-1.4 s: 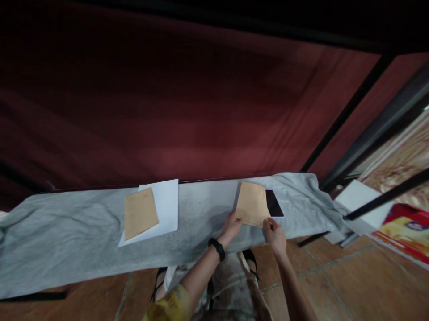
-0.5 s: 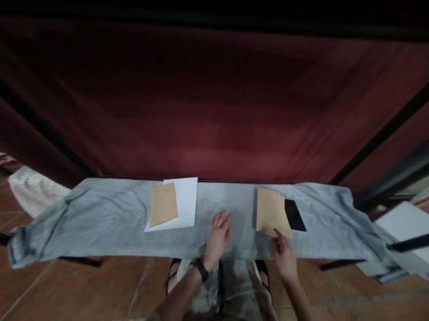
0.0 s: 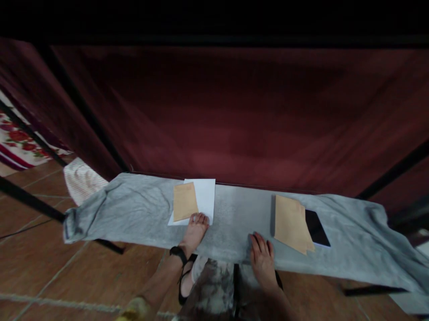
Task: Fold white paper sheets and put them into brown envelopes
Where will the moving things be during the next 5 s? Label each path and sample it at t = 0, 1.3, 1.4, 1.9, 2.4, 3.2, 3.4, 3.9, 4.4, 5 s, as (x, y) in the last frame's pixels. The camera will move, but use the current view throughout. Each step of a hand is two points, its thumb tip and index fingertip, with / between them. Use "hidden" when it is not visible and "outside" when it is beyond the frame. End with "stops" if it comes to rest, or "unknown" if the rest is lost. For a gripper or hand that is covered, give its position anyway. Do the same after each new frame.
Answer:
white paper sheet: (200, 202) (233, 220) (234, 221) (235, 219) (232, 220) (233, 219) (234, 219) (232, 233) (234, 222) (231, 223)
left hand: (205, 225)/(209, 221) (229, 233)/(227, 219) (232, 231)/(231, 218) (230, 214)/(229, 205) (252, 208)/(252, 200) (208, 248)/(221, 237) (213, 242)/(222, 239) (213, 250)/(214, 255) (215, 225)/(214, 227) (211, 228)/(210, 232)
right hand: (256, 250)/(250, 237) (257, 239)/(254, 229) (258, 239)/(255, 229) (241, 232)/(243, 220) (243, 235)/(246, 222) (245, 237)/(246, 225) (249, 241)/(246, 230) (258, 255)/(254, 246) (254, 232)/(252, 232) (252, 227)/(253, 229)

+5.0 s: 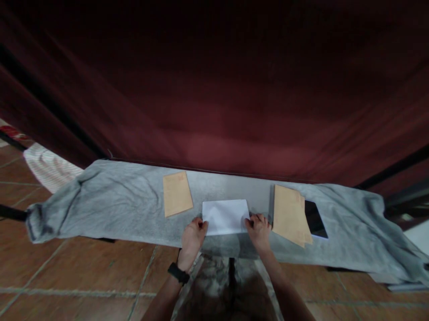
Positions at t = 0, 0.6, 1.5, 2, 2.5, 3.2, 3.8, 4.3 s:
left hand: (205, 224)/(204, 227) (205, 226)/(203, 228) (225, 221)/(219, 212) (227, 222)/(218, 211) (230, 223)/(217, 210) (227, 225)/(219, 210) (232, 226)/(223, 210) (222, 226)/(223, 211)
right hand: (249, 220)/(249, 222) (248, 221)/(250, 223) (247, 220)/(250, 223) (247, 219)/(251, 223) (248, 218)/(252, 221) (234, 228)/(235, 216) (241, 233)/(240, 220) (228, 222)/(227, 211)

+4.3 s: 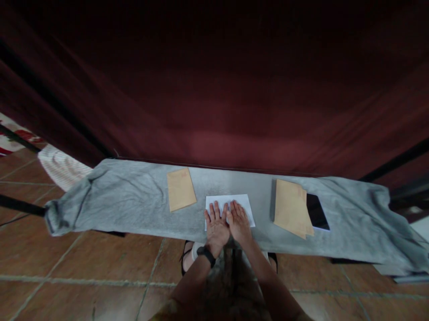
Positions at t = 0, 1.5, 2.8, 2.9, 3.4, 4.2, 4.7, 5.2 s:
white paper sheet: (229, 210) (229, 211) (229, 212) (228, 213) (228, 213) (235, 211) (232, 216) (238, 204)
left hand: (225, 219)/(225, 205) (223, 246)/(223, 224) (229, 210)/(226, 198) (223, 206)/(221, 195) (222, 200)/(223, 198) (214, 207)/(216, 203) (220, 214)/(216, 214) (222, 203)/(221, 204)
right hand: (230, 215)/(229, 204) (233, 229)/(233, 215) (239, 238)/(238, 223) (239, 238)/(239, 223) (239, 237)/(238, 223) (248, 217)/(243, 222) (250, 213)/(248, 213) (262, 200)/(258, 199)

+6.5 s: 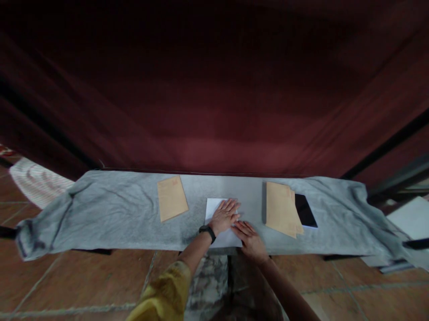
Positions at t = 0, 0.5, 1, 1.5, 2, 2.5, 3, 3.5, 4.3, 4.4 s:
white paper sheet: (223, 222) (222, 221) (223, 211) stops
left hand: (239, 216)/(240, 206) (204, 239)/(213, 230) (209, 221)/(210, 223) (209, 217)/(209, 222) (210, 214)/(207, 219) (210, 214)/(207, 218) (209, 214)/(206, 218) (209, 214)/(206, 218) (226, 215)/(221, 203) (224, 215)/(221, 203)
right hand: (246, 242)/(231, 228) (244, 235)/(234, 225) (239, 221)/(237, 222) (238, 216)/(238, 211) (238, 213)/(239, 208) (237, 213)/(239, 208) (236, 213)/(239, 207) (236, 212)/(239, 207) (236, 211)/(238, 205) (231, 212)/(232, 205)

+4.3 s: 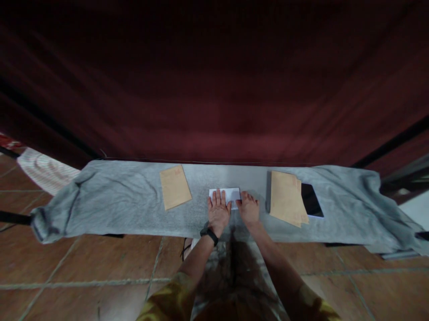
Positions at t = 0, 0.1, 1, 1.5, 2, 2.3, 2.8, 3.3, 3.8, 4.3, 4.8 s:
left hand: (228, 204)/(223, 192) (227, 204)/(223, 192) (232, 204)/(223, 192) (234, 205)/(223, 192) (233, 205)/(223, 192) (234, 205)/(223, 192) (236, 206)/(225, 193) (249, 223)/(240, 206) (226, 210)/(217, 198) (228, 199)/(219, 190) (231, 201)/(218, 189)
right hand: (239, 200)/(241, 195) (234, 202)/(235, 194) (244, 207)/(241, 207) (243, 207)/(242, 209) (238, 205)/(236, 198) (237, 202)/(233, 195) (240, 202)/(234, 195) (240, 202)/(234, 196) (240, 202)/(234, 195) (240, 202)/(233, 195) (244, 210)/(241, 207)

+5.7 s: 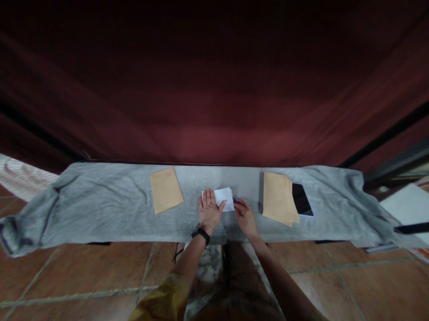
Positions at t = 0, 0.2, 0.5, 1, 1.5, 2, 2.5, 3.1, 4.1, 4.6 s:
white paper sheet: (219, 200) (218, 201) (219, 200) (218, 201) (218, 202) (216, 201) (216, 203) (220, 208) (214, 206) (213, 207)
left hand: (223, 202)/(211, 191) (223, 202)/(211, 191) (223, 202)/(211, 191) (223, 202)/(211, 191) (225, 203)/(211, 192) (208, 205)/(205, 195) (207, 202)/(205, 193) (209, 213)/(206, 196) (225, 236)/(219, 216) (228, 241)/(218, 216)
right hand: (236, 210)/(231, 206) (235, 211)/(231, 208) (236, 210)/(233, 211) (236, 208)/(235, 210) (235, 208)/(232, 202) (228, 212)/(227, 200) (222, 218)/(224, 203) (229, 213)/(227, 210) (223, 217)/(219, 209) (216, 213)/(213, 202)

